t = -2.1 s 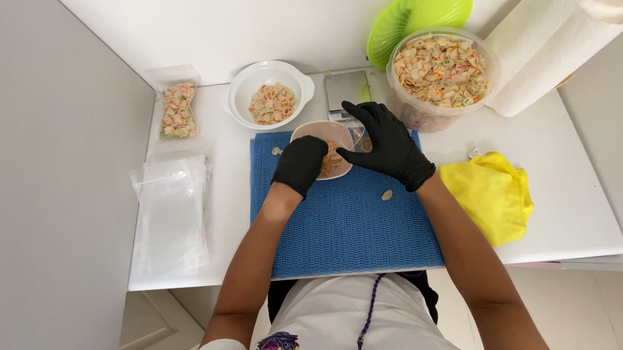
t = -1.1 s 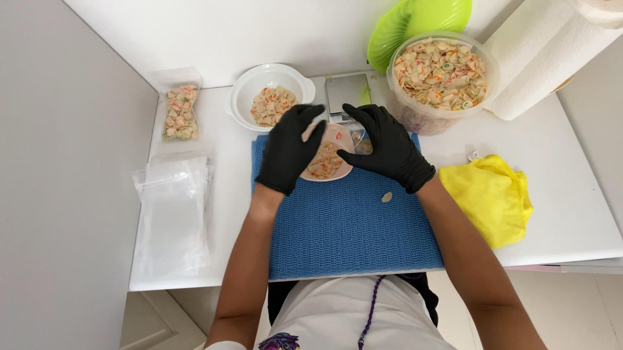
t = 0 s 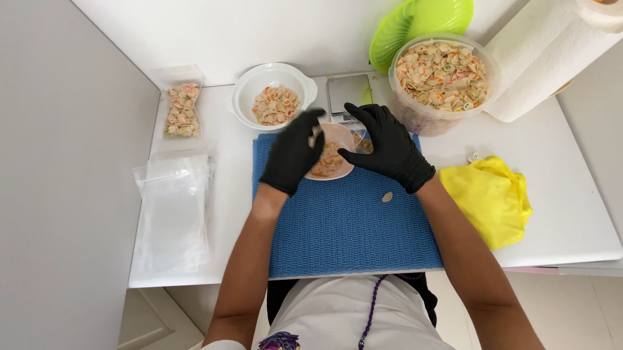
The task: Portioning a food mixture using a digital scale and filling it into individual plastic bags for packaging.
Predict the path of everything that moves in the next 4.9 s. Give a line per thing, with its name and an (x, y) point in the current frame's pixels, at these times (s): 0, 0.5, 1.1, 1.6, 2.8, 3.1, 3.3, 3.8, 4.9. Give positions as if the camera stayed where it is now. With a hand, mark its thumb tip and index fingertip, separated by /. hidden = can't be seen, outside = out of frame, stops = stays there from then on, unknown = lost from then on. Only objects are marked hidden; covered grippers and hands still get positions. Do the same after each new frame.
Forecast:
left hand: (321, 131)/(325, 108) (326, 151)/(328, 144) (318, 153)/(322, 138) (317, 145)/(324, 138) (326, 144)/(323, 141) (343, 123)/(342, 118) (323, 129)/(324, 119) (326, 146)/(321, 145) (324, 126)/(321, 122)
right hand: (338, 155)/(347, 104) (340, 155)/(348, 105) (336, 150)/(350, 103) (337, 155)/(347, 107) (338, 153)/(347, 106) (340, 154)/(346, 105) (340, 155)/(347, 104) (336, 146)/(352, 99) (342, 140)/(355, 103)

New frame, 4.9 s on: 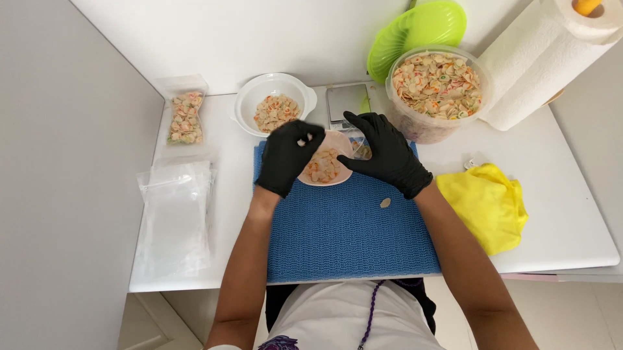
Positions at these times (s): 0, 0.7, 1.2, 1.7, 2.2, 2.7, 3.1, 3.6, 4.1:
left hand: (324, 133)/(321, 129) (329, 170)/(329, 162) (325, 148)/(327, 141) (332, 150)/(331, 136) (334, 168)/(332, 157) (325, 148)/(326, 140) (312, 122)/(314, 114) (330, 162)/(323, 158) (328, 135)/(323, 137)
right hand: (342, 146)/(354, 111) (334, 163)/(349, 114) (334, 160)/(348, 113) (333, 161)/(352, 113) (337, 163)/(352, 112) (332, 154)/(354, 109) (336, 164)/(352, 113) (335, 148)/(357, 109) (337, 157)/(355, 113)

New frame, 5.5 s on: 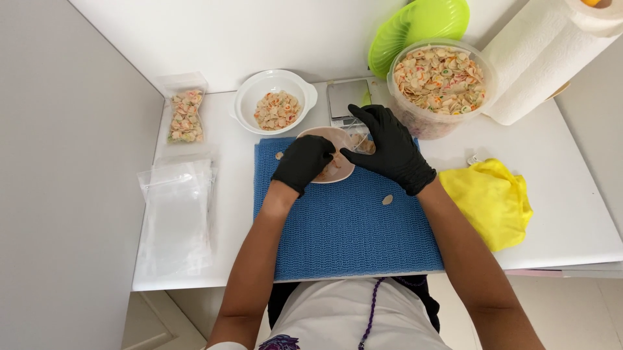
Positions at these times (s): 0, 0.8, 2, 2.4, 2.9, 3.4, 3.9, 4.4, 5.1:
clear plastic bag with snack chips: (363, 142) (362, 143) (362, 141) (362, 143) (362, 142) (362, 142) (361, 142) (362, 141) (405, 139)
left hand: (331, 156)/(332, 147) (338, 158)/(338, 144) (320, 131)/(323, 114) (327, 162)/(331, 147) (329, 166)/(330, 153) (324, 147)/(326, 140) (328, 126)/(331, 119) (337, 119)/(340, 109) (408, 194)/(378, 110)
right hand: (340, 142)/(359, 100) (336, 142)/(359, 103) (336, 158)/(351, 108) (336, 157)/(353, 110) (338, 160)/(351, 108) (335, 156)/(349, 109) (338, 159)/(347, 109) (345, 142)/(355, 100) (404, 118)/(417, 77)

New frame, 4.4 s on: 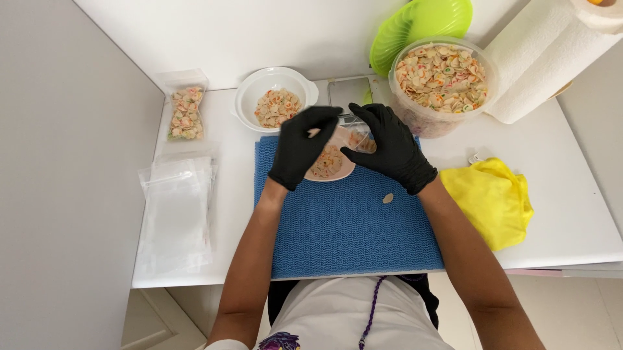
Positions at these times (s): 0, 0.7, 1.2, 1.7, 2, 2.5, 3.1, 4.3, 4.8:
clear plastic bag with snack chips: (363, 140) (407, 138) (380, 127) (416, 122) (397, 143) (368, 132) (358, 136) (365, 134) (364, 136)
left hand: (338, 118)/(342, 108) (410, 193)/(380, 109) (380, 166)/(375, 135) (356, 149)/(334, 94) (332, 146)/(332, 134) (336, 164)/(334, 157) (336, 116)/(340, 100) (324, 110)/(331, 93) (330, 164)/(330, 145)
right hand: (346, 140)/(357, 98) (406, 117)/(419, 76) (417, 78)/(385, 60) (465, 52)/(438, 36) (374, 126)/(390, 79) (351, 142)/(366, 91) (337, 151)/(346, 100) (344, 151)/(356, 98) (339, 151)/(356, 106)

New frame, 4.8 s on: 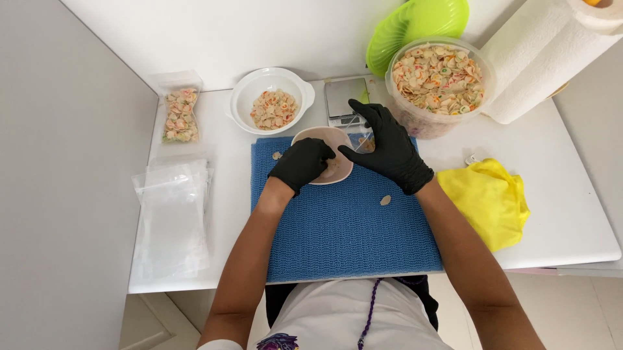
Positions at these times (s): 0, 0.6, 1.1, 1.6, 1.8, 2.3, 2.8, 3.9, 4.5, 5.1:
left hand: (328, 164)/(327, 144) (315, 155)/(316, 148) (346, 129)/(351, 111) (324, 170)/(325, 153) (325, 162)/(328, 155) (341, 128)/(344, 118) (331, 169)/(330, 150) (322, 161)/(324, 140) (328, 166)/(324, 140) (320, 154)/(322, 152)
right hand: (337, 152)/(354, 105) (332, 148)/(353, 107) (335, 158)/(351, 101) (337, 143)/(357, 111) (333, 145)/(353, 104) (334, 165)/(345, 106) (343, 142)/(353, 102) (338, 159)/(347, 102) (330, 164)/(350, 115) (332, 164)/(352, 115)

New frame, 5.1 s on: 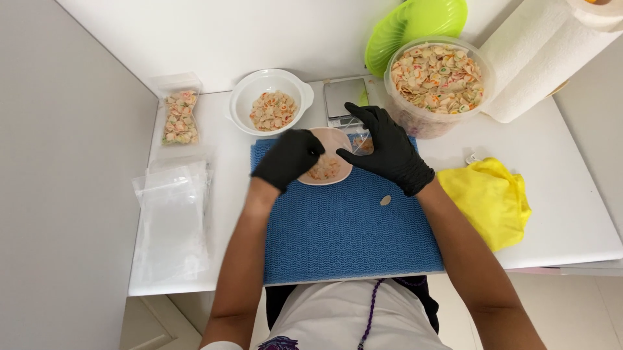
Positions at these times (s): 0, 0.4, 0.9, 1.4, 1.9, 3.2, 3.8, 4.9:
clear plastic bag with snack chips: (360, 140) (360, 140) (361, 138) (360, 139) (360, 139) (361, 139) (362, 139) (376, 128)
left hand: (320, 154)/(322, 153) (344, 126)/(348, 122) (314, 117)/(317, 107) (338, 168)/(333, 159) (324, 151)/(323, 144) (339, 166)/(332, 155) (339, 169)/(333, 155) (327, 112)/(335, 100)
right hand: (331, 164)/(350, 115) (332, 161)/(346, 108) (336, 146)/(354, 105) (337, 160)/(347, 104) (339, 158)/(348, 104) (339, 150)/(352, 110) (336, 167)/(353, 112) (350, 156)/(370, 91)

